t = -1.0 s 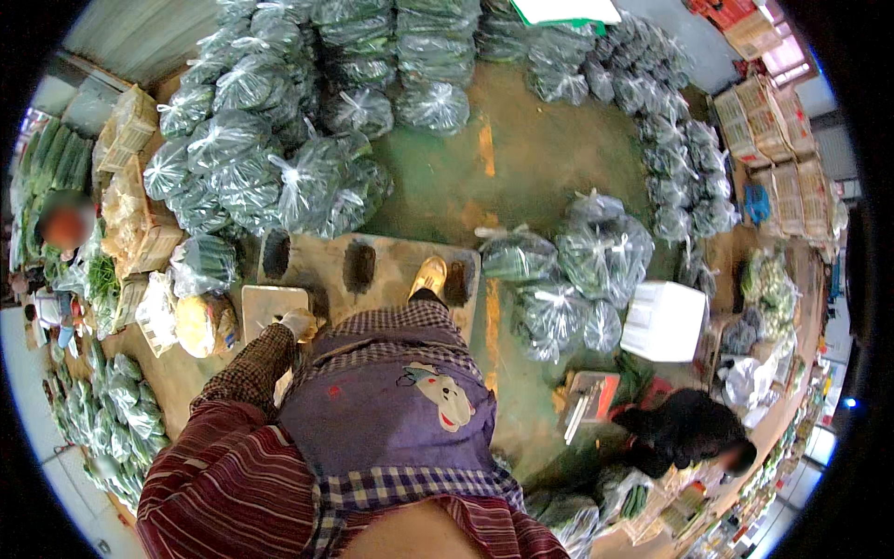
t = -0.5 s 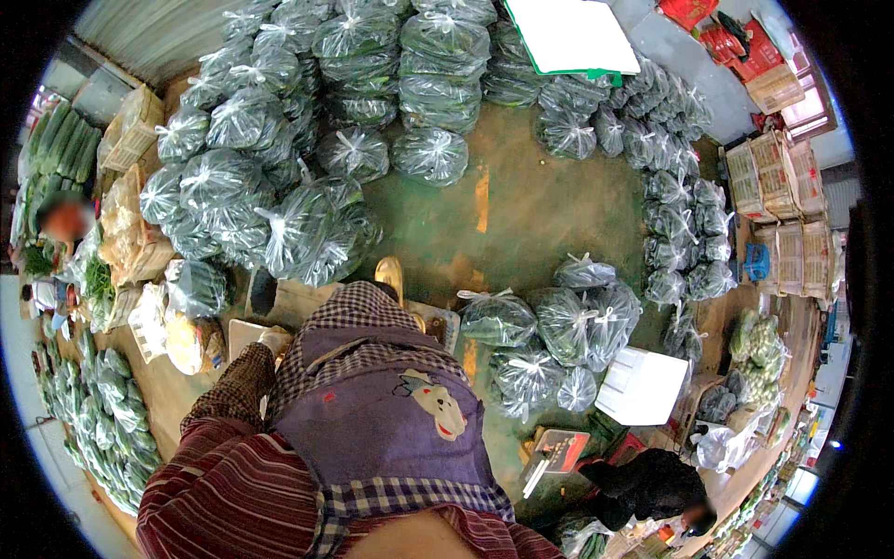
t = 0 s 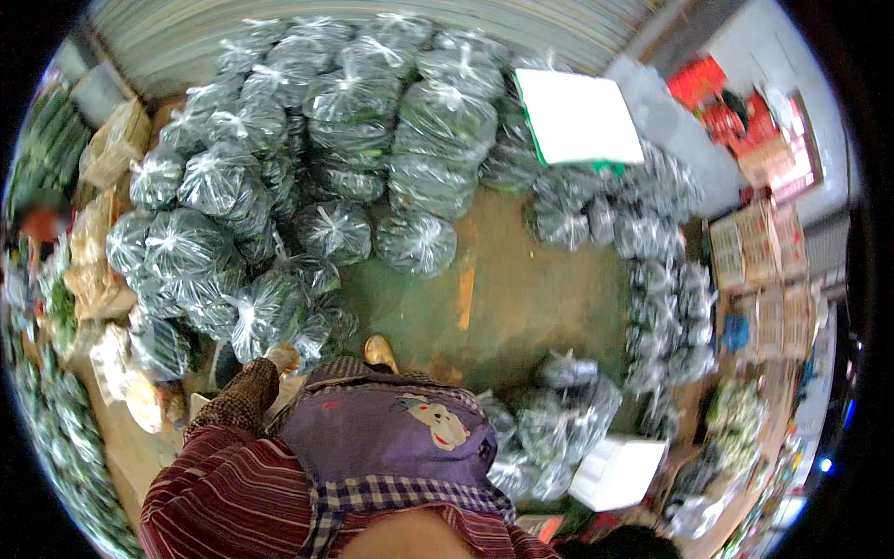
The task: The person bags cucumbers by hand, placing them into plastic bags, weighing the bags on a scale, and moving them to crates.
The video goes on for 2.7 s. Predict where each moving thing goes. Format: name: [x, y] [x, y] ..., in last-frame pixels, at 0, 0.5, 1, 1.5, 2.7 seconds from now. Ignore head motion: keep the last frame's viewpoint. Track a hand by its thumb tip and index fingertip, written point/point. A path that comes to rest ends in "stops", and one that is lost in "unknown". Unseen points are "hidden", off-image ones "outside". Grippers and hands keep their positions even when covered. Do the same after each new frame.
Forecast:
knotted clear plastic bag of cucumbers: [268, 312] [268, 312] [268, 312] [267, 328] [319, 220]
left hand: [294, 364]/[293, 366] [301, 406]/[297, 404] [358, 381]/[354, 381] [326, 356]/[329, 355] [332, 269]/[339, 272]
right hand: [504, 463]/[500, 463] [531, 327]/[529, 330] [438, 233]/[440, 235] [266, 318]/[266, 314] [323, 215]/[317, 193]

